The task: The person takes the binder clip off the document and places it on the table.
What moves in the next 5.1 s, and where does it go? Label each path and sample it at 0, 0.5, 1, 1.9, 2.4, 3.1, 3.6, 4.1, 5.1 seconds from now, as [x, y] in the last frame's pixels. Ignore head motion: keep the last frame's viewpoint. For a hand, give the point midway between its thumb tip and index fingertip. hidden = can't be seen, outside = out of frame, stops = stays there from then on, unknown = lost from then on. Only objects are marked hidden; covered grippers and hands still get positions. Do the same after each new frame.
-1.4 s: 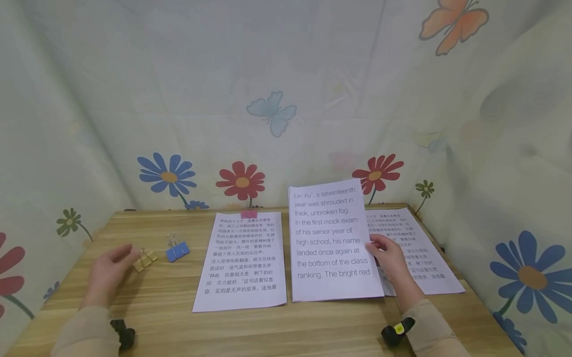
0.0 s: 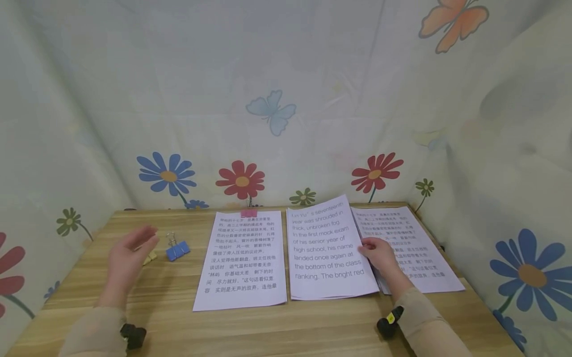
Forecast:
left hand: [152, 229] [170, 229] [181, 232] [204, 232] [218, 235] [234, 239] [239, 240] stops
right hand: [353, 243] [352, 244] [352, 242] [331, 237] [307, 240] [281, 241] [279, 241] [277, 246] [275, 250]

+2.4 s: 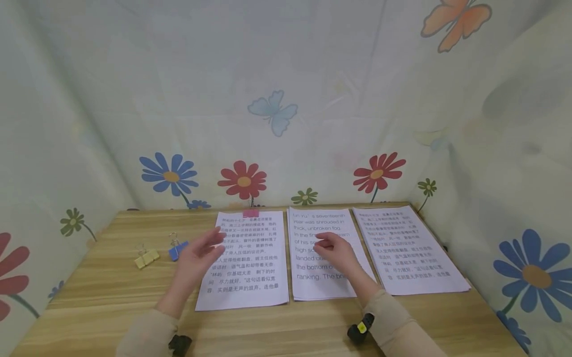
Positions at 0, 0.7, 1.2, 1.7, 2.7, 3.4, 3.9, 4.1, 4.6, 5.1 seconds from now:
pink binder clip: [251, 213] [251, 213] [251, 213] [251, 213] [251, 213] [248, 213] [247, 212] [246, 212] [243, 207] [243, 192]
left hand: [220, 235] [236, 239] [241, 239] [243, 239] [242, 239] [242, 240] [240, 240] [239, 239] [233, 230] [220, 199]
right hand: [309, 240] [283, 241] [280, 241] [279, 247] [277, 250] [278, 246] [277, 244] [276, 243] [277, 243] [285, 239]

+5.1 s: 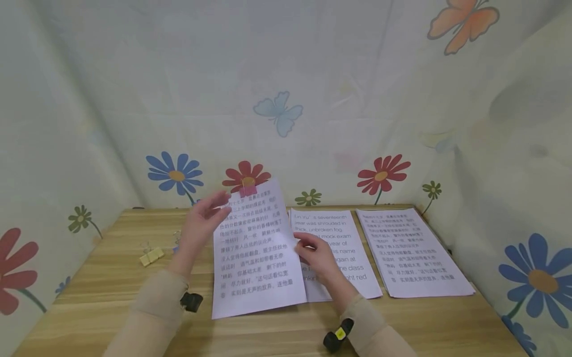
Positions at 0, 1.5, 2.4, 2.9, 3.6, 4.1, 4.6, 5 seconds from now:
Chinese text document: [255, 249] [254, 238] [257, 234] [255, 238] [265, 229] stops
pink binder clip: [248, 191] [239, 173] [247, 172] [238, 158] [224, 178] [211, 206] [203, 231] [188, 244]
left hand: [225, 198] [236, 157] [245, 159] [234, 143] [218, 164] [205, 192] [198, 217] [185, 228]
right hand: [289, 239] [292, 237] [294, 236] [295, 236] [301, 232] stops

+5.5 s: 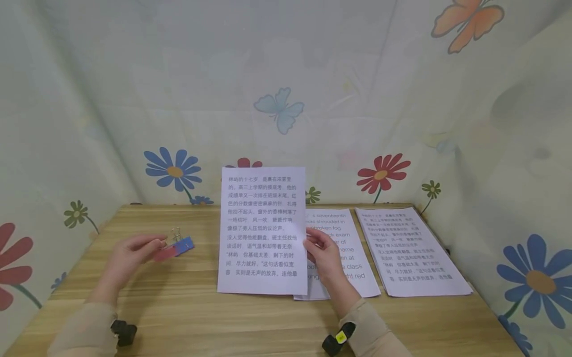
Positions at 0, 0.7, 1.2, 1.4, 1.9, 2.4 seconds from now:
Chinese text document: [264, 230] [257, 232] [254, 234] [250, 235] [242, 240] [241, 245]
pink binder clip: [165, 254] [149, 268] [143, 275] stops
left hand: [161, 237] [149, 250] [146, 254] [143, 253] [134, 244] [135, 234]
right hand: [298, 233] [294, 234] [290, 236] [286, 235] [277, 237] [275, 240]

